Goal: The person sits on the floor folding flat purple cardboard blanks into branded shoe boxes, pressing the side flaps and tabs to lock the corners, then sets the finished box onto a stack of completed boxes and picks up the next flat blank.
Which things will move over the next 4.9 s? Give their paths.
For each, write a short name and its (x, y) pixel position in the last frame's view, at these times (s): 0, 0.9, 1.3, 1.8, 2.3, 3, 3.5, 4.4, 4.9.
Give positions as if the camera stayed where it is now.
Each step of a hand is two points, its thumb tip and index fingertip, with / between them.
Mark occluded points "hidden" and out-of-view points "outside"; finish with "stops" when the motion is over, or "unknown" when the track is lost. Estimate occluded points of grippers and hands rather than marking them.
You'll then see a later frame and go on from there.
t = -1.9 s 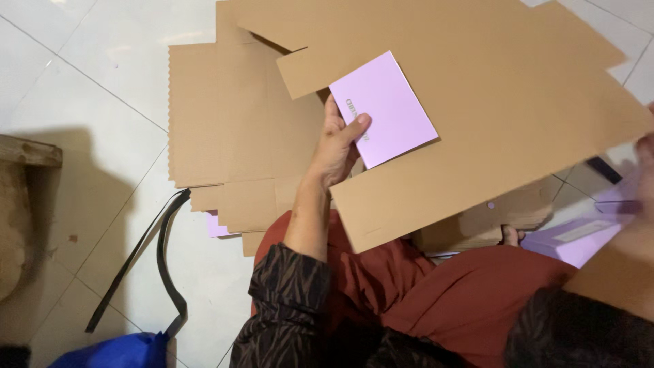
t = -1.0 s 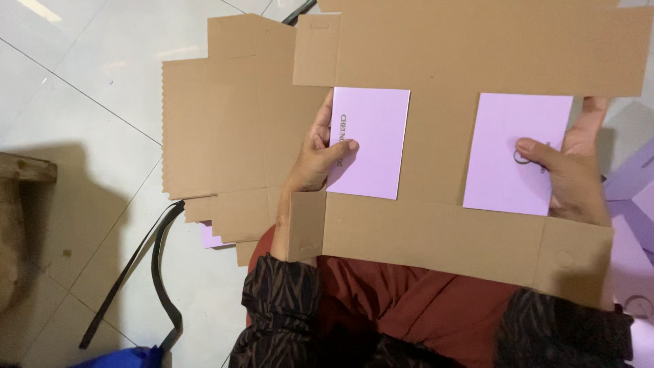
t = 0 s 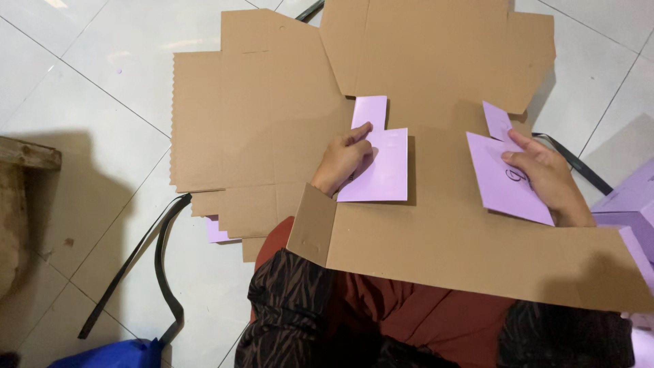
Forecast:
purple and brown cardboard shoe box blank: (437, 133) (413, 109) (404, 109) (410, 89) (408, 93) (407, 94) (404, 95) (417, 89) (417, 93)
left hand: (367, 150)/(368, 128) (280, 127)/(274, 118) (285, 128)/(269, 119) (228, 127)/(203, 120) (375, 181)/(360, 176) (376, 174)/(360, 161) (325, 116)/(310, 148) (326, 127)/(305, 128) (328, 127)/(302, 108)
right hand: (507, 157)/(509, 135) (519, 228)/(514, 142) (440, 249)/(427, 181) (471, 196)/(467, 173) (453, 186)/(457, 182) (520, 144)/(521, 158) (525, 133)/(515, 142) (508, 118)/(512, 118) (496, 119)/(507, 121)

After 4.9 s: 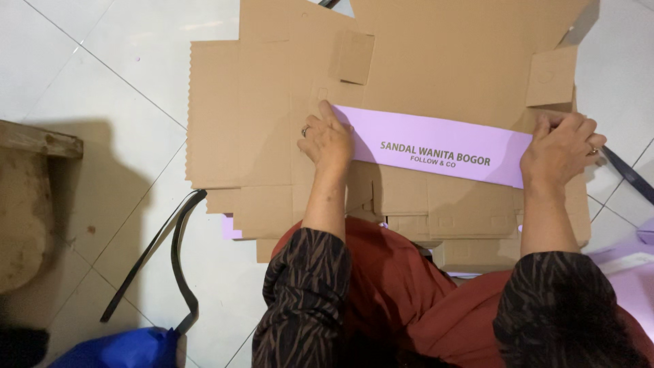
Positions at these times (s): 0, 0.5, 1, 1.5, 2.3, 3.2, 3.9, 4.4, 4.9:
purple and brown cardboard shoe box blank: (452, 90) (454, 89) (419, 89) (426, 82) (431, 75) (461, 82) (493, 93) (502, 91) (503, 93)
left hand: (350, 125)/(322, 103) (386, 143)/(388, 105) (421, 212)/(406, 189) (430, 210)/(406, 195) (428, 194)/(383, 192) (408, 197)/(403, 188) (430, 196)/(425, 189) (436, 186)/(437, 181) (441, 186)/(436, 185)
right hand: (542, 122)/(555, 124) (558, 140)/(543, 139) (440, 223)/(430, 204) (447, 216)/(435, 198) (461, 189)/(459, 183) (455, 191)/(453, 195) (446, 204)/(455, 202) (458, 186)/(455, 199) (462, 199)/(464, 204)

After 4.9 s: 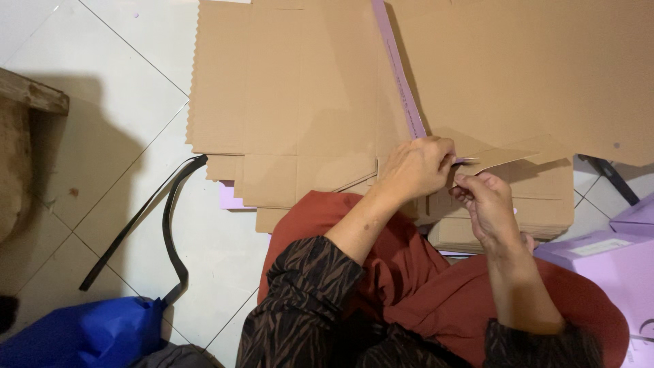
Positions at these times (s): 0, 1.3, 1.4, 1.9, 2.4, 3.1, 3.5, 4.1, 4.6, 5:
left hand: (451, 157)/(445, 157) (449, 149)/(444, 148) (449, 150)/(445, 152) (454, 148)/(451, 146) (459, 146)/(450, 146) (460, 150)/(457, 152) (440, 171)/(458, 154) (422, 154)/(433, 139) (414, 160)/(423, 152) (424, 162)/(430, 163)
right hand: (463, 176)/(465, 182) (462, 164)/(459, 167) (461, 166)/(458, 166) (459, 167)/(461, 171) (459, 170)/(461, 174) (456, 169)/(458, 170) (479, 170)/(483, 183) (439, 156)/(437, 159) (435, 159)/(445, 163) (444, 164)/(446, 166)

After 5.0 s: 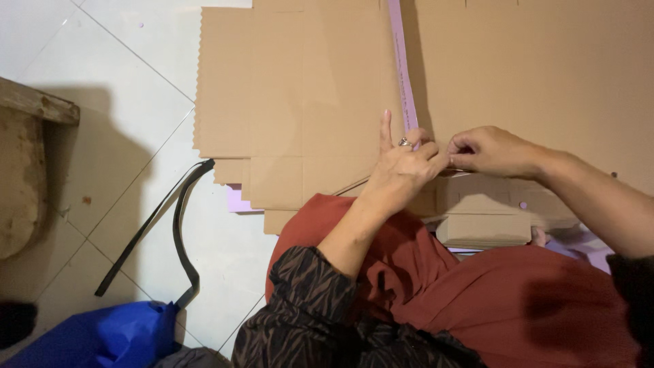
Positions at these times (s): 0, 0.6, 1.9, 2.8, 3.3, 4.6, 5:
purple and brown cardboard shoe box blank: (521, 77) (520, 83) (538, 86) (546, 84) (543, 82) (538, 58) (532, 59)
left hand: (429, 161)/(435, 161) (433, 169)/(435, 170) (459, 178)/(456, 173) (464, 179)/(464, 171) (448, 166)/(454, 165) (450, 159)/(447, 155) (449, 156)/(448, 153)
right hand: (449, 162)/(452, 164) (451, 170)/(457, 170) (475, 172)/(481, 171) (472, 162)/(477, 167) (472, 171)/(470, 162) (536, 128)/(560, 110) (536, 142)/(540, 115)

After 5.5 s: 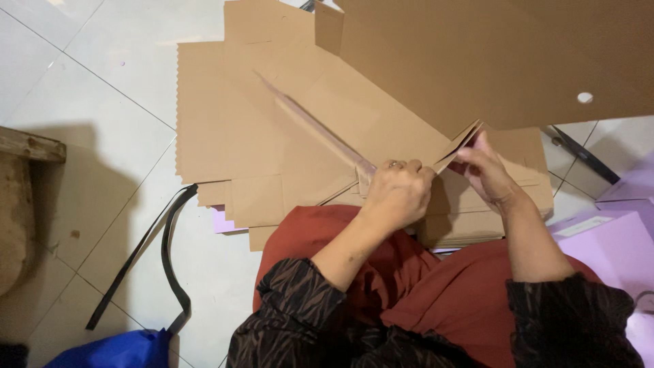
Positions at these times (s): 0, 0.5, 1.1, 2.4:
purple and brown cardboard shoe box blank: (434, 87) (396, 100) (390, 103) (381, 115)
left hand: (421, 184)/(420, 182) (444, 148)/(423, 149) (428, 155)/(417, 158) (418, 159)/(415, 167)
right hand: (459, 153)/(464, 118) (417, 172)/(429, 149) (425, 173)/(423, 178) (430, 179)/(423, 172)

